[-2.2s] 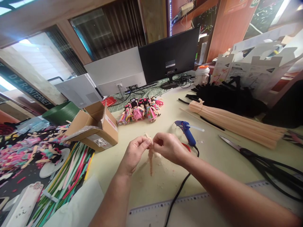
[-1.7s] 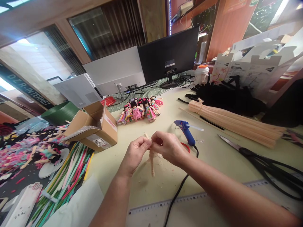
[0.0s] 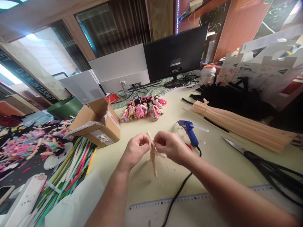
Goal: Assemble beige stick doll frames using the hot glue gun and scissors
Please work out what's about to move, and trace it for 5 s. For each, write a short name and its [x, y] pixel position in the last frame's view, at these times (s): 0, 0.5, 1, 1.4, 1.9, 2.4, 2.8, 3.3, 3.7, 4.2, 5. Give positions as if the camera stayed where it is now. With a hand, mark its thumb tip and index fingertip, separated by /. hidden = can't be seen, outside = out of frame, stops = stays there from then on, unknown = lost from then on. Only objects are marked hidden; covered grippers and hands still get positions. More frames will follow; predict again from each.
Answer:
beige pipe-cleaner doll frame: [153, 153] [153, 152] [153, 153] [150, 152] [152, 142] [152, 143] [150, 144] [150, 144] [149, 147] [146, 143] [149, 141]
left hand: [152, 144]/[150, 144] [152, 143]/[151, 143] [154, 144]/[152, 143] [153, 144]/[151, 143] [148, 141]/[150, 135] [155, 138]/[154, 141] [151, 136]/[151, 140] [152, 136]/[153, 138] [150, 135]/[149, 141] [139, 131]/[143, 135] [146, 136]/[146, 142]
right hand: [157, 145]/[157, 146] [159, 145]/[156, 144] [158, 145]/[157, 147] [154, 147]/[154, 148] [156, 134]/[158, 139] [156, 137]/[157, 140] [155, 137]/[156, 141] [154, 138]/[157, 142] [153, 141]/[155, 144] [147, 148]/[150, 145] [150, 144]/[153, 150]

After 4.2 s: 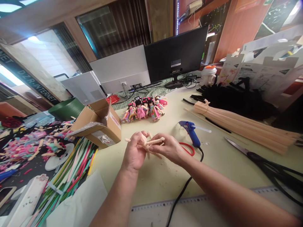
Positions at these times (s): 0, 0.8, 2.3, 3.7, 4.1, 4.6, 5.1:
beige pipe-cleaner doll frame: [147, 144] [151, 142] [157, 142] [155, 145] [156, 142] [153, 139] [156, 140]
left hand: [141, 132]/[144, 135] [148, 137]/[148, 142] [156, 140]/[155, 141] [154, 136]/[154, 139] [155, 138]/[154, 137] [155, 140]/[153, 137] [158, 143]/[156, 143]
right hand: [148, 148]/[152, 146] [152, 145]/[155, 151] [158, 139]/[159, 142] [157, 137]/[160, 141] [161, 133]/[161, 135] [160, 132]/[158, 133] [162, 136]/[161, 135]

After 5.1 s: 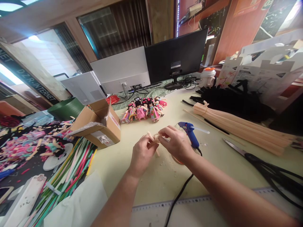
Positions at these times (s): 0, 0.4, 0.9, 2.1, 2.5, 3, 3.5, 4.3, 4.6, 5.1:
left hand: [157, 143]/[155, 143] [160, 144]/[157, 146] [156, 139]/[155, 136] [149, 136]/[149, 136] [151, 139]/[154, 137] [153, 140]/[153, 138] [154, 142]/[155, 139] [153, 140]/[153, 141] stops
right hand: [162, 136]/[160, 136] [162, 136]/[161, 140] [163, 132]/[158, 133] [156, 140]/[157, 139] [155, 141]/[153, 141] [158, 136]/[157, 136] [157, 138]/[155, 140] [156, 138]/[157, 141] [155, 140]/[155, 140] [155, 138]/[158, 141]

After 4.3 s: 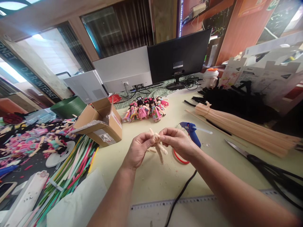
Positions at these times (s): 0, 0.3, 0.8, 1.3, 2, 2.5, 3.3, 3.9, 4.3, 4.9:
left hand: [155, 139]/[155, 140] [156, 141]/[155, 140] [155, 139]/[155, 141] [158, 143]/[159, 144] [158, 138]/[159, 141] [158, 139]/[158, 142] [153, 138]/[154, 141] [141, 132]/[142, 133] [157, 138]/[156, 139] [158, 138]/[160, 143]
right hand: [159, 137]/[160, 140] [158, 139]/[157, 139] [158, 137]/[160, 140] [162, 138]/[159, 138] [163, 137]/[160, 140] [164, 139]/[160, 142] [159, 138]/[154, 137] [160, 137]/[159, 137] stops

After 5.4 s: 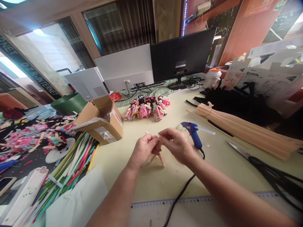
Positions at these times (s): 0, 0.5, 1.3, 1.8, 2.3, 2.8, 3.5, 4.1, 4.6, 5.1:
left hand: [159, 137]/[160, 143] [160, 137]/[161, 142] [159, 136]/[159, 143] [157, 136]/[156, 140] [154, 138]/[156, 138] [157, 137]/[157, 137] [160, 142]/[161, 146] [161, 142]/[162, 149] [158, 140]/[159, 144] [159, 139]/[159, 141]
right hand: [162, 138]/[160, 137] [164, 137]/[162, 138] [163, 137]/[162, 139] [160, 139]/[156, 135] [163, 141]/[157, 138] [163, 138]/[159, 135] [165, 138]/[164, 141] [165, 138]/[163, 143] [163, 140]/[159, 139] [162, 137]/[160, 138]

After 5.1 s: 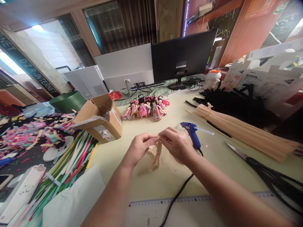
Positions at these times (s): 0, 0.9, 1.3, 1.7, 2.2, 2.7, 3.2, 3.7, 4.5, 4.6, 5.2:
beige pipe-cleaner doll frame: [159, 149] [163, 150] [164, 153] [163, 154] [163, 153] [163, 140] [157, 139] stops
left hand: [158, 138]/[158, 141] [163, 141]/[162, 141] [164, 144]/[163, 144] [160, 143]/[159, 147] [162, 143]/[162, 144] [165, 144]/[164, 144] [161, 137]/[161, 136] [161, 138]/[162, 137] [159, 136]/[158, 138] [160, 137]/[158, 139] [162, 138]/[160, 134]
right hand: [162, 137]/[160, 138] [163, 137]/[159, 140] [164, 138]/[160, 142] [164, 137]/[160, 141] [164, 137]/[160, 140] [165, 132]/[162, 132] [161, 134]/[159, 130] [161, 136]/[159, 134] [163, 133]/[160, 131] [162, 133]/[160, 131] [158, 138]/[157, 131]

